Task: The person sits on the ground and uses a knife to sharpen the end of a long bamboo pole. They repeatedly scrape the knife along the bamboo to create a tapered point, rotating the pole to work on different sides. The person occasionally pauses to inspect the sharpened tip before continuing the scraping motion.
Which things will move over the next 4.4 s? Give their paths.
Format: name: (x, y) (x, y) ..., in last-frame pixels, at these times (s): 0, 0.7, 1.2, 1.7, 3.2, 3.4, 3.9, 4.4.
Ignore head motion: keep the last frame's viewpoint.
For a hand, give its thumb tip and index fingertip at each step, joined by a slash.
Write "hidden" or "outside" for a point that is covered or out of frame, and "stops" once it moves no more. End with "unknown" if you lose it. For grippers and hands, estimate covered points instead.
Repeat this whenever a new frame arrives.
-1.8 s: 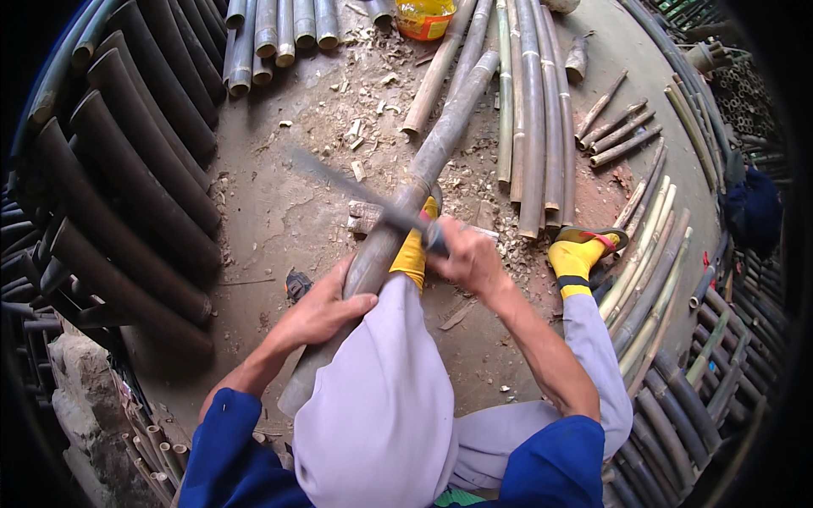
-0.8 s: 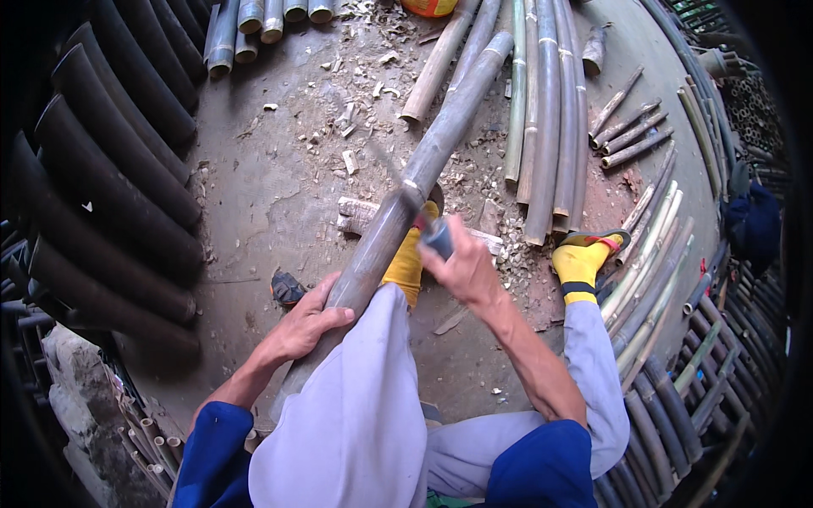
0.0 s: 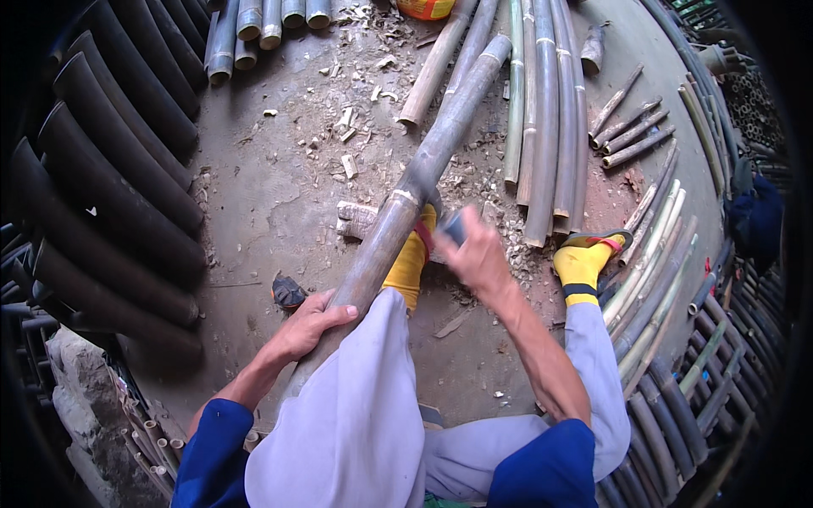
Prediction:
long knife with grey handle: (429, 203) (388, 195) (352, 237) (358, 227) (349, 237) (380, 203) (445, 194) (586, 153)
thick grey-brown bamboo pole: (398, 213) (395, 209) (390, 213) (395, 207) (389, 214) (387, 218) (388, 218) (382, 152)
left hand: (355, 313)/(356, 298) (353, 308)/(358, 291) (348, 302)/(353, 287) (369, 296)/(344, 260) (349, 296)/(353, 283) (349, 296)/(354, 285) (349, 293)/(355, 283) (347, 285)/(349, 237)
right hand: (433, 244)/(450, 235) (430, 243)/(450, 231) (425, 255)/(443, 244) (408, 260)/(434, 246) (420, 245)/(440, 232) (418, 251)/(439, 240) (424, 238)/(443, 228) (532, 217)/(550, 213)

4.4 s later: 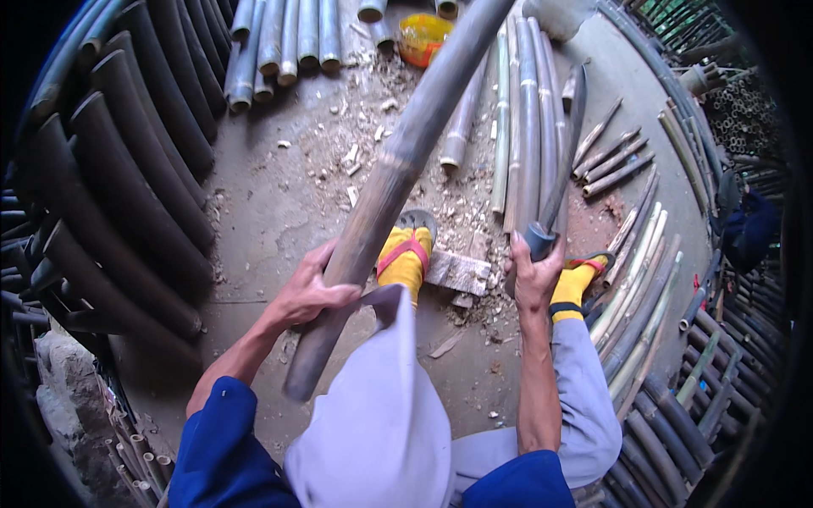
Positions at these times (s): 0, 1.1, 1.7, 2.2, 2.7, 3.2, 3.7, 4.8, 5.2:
long knife with grey handle: (563, 178) (441, 227) (508, 248) (485, 244) (465, 245) (461, 240) (495, 249) (535, 294) (492, 274)
thick grey-brown bamboo pole: (391, 178) (296, 320) (337, 356) (337, 362) (368, 360) (364, 360) (383, 363) (400, 184) (368, 201)
left hand: (358, 289)/(359, 251) (348, 350)/(297, 285) (382, 381)/(331, 341) (400, 379)/(356, 341) (411, 380)/(364, 337) (405, 375)/(362, 338) (416, 390)/(384, 355) (338, 113)/(323, 61) (301, 122)/(309, 86)
right hand: (517, 236)/(534, 233) (434, 322)/(463, 291) (457, 347)/(492, 317) (456, 332)/(487, 308) (456, 323)/(482, 304) (455, 324)/(478, 303) (461, 329)/(486, 306) (495, 338)/(511, 336) (474, 321)/(488, 316)

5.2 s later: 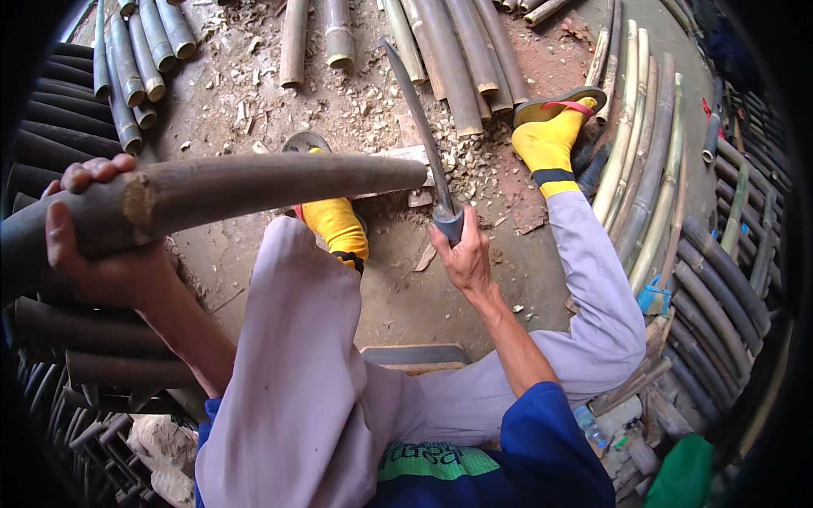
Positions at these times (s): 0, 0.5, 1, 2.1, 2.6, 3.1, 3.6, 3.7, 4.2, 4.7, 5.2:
long knife with grey handle: (432, 159) (416, 150) (435, 132) (410, 154) (423, 136) (442, 125) (412, 152) (414, 151) (420, 143) (421, 166) (414, 152)
thick grey-brown bamboo pole: (178, 198) (192, 187) (196, 188) (186, 198) (185, 218) (191, 223) (188, 214) (190, 202) (193, 229) (190, 234) (190, 224)
left hand: (63, 222)/(63, 178) (63, 234)/(68, 168) (59, 241)/(62, 167) (72, 207)/(75, 169) (77, 242)/(76, 206) (78, 304)/(58, 228) (87, 294)/(65, 193) (74, 261)/(66, 193) (79, 277)/(64, 228) (83, 301)/(60, 220) (73, 263)/(63, 221)
right hand: (432, 223)/(451, 209) (423, 202)/(441, 198) (435, 200)/(453, 195) (423, 209)/(440, 202) (428, 205)/(444, 199) (426, 201)/(443, 192) (423, 203)/(440, 201) stops

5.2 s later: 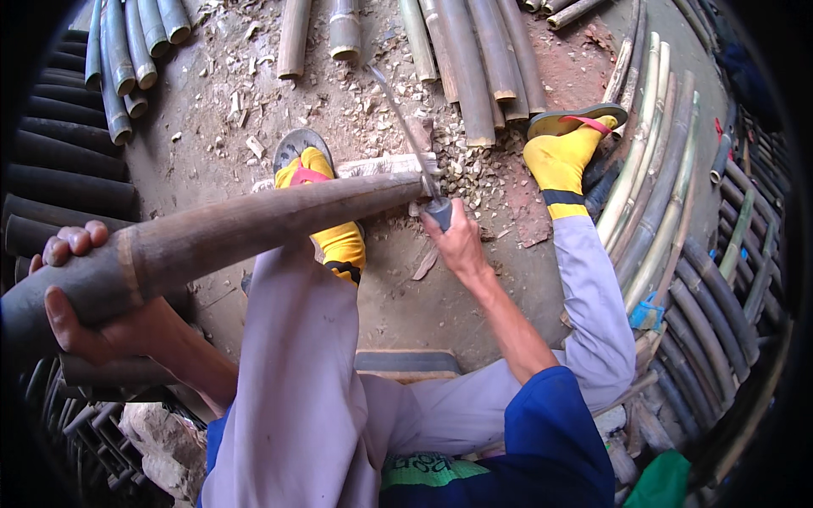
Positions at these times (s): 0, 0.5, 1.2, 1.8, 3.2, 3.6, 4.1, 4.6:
long knife with grey handle: (420, 159) (412, 158) (420, 160) (425, 155) (460, 139) (441, 154) (412, 160) (534, 130)
thick grey-brown bamboo pole: (178, 248) (173, 246) (180, 250) (179, 257) (189, 250) (195, 255) (175, 230) (83, 99)
left hand: (61, 305)/(46, 252) (65, 280)/(59, 230) (77, 314)/(59, 234) (92, 316)/(66, 237) (90, 323)/(61, 247) (103, 346)/(61, 257) (235, 234)/(186, 148) unknown
right hand: (428, 218)/(444, 216) (428, 213)/(443, 213) (430, 217)/(443, 215) (436, 218)/(447, 213) (439, 222)/(451, 211) (432, 219)/(444, 213) (434, 223)/(446, 219) (495, 224)/(519, 203)

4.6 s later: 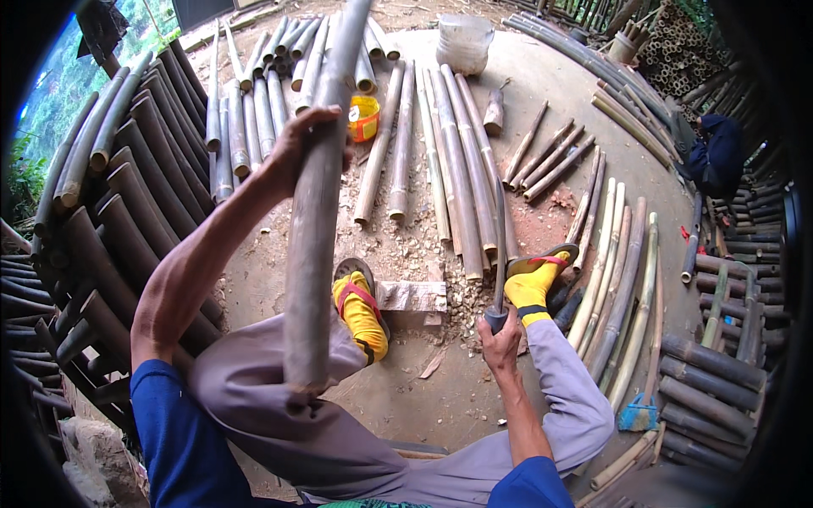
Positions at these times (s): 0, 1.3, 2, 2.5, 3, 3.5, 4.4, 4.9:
long knife with grey handle: (500, 260) (349, 287) (344, 289) (331, 308) (336, 320) (420, 306) (417, 321) (417, 321)
thick grey-brown bamboo pole: (321, 165) (343, 338) (345, 336) (346, 336) (349, 334) (351, 298) (484, 208) (484, 208)
slender grey bamboo pole: (628, 282) (628, 282) (628, 282) (628, 282) (628, 282) (628, 282) (628, 282) (611, 321)
left hand: (337, 116)/(345, 135) (325, 316)/(360, 339) (331, 310)/(361, 336) (334, 316)/(358, 341) (331, 314)/(357, 336) (358, 304)/(355, 309) (416, 264)/(411, 254) (440, 265)/(438, 257)
right hand: (479, 319)/(495, 309) (387, 342)/(395, 320) (391, 338)/(397, 320) (386, 341)/(396, 320) (407, 318)/(419, 305) (422, 345)/(442, 331) (502, 272)/(515, 250) (567, 398)/(591, 392)

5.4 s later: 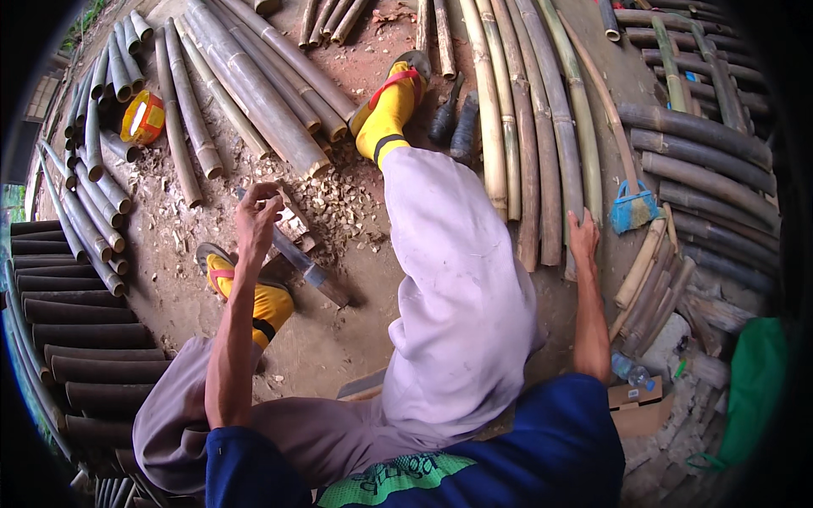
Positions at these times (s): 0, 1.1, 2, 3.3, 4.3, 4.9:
long knife with grey handle: (297, 257) (297, 257) (297, 257) (293, 213) (290, 206) (279, 193)
brown bamboo pole: (523, 127) (519, 127) hidden (177, 308) (177, 307) (175, 315)
slender grey bamboo pole: (563, 127) (538, 73) stops
left hand: (277, 196)/(277, 186) (294, 175)/(297, 165) unknown
right hand: (572, 215)/(588, 207) (519, 245)/(514, 234) (288, 229)/(293, 139) (313, 255)/(332, 242) (309, 249)/(332, 240) (304, 251)/(322, 239)

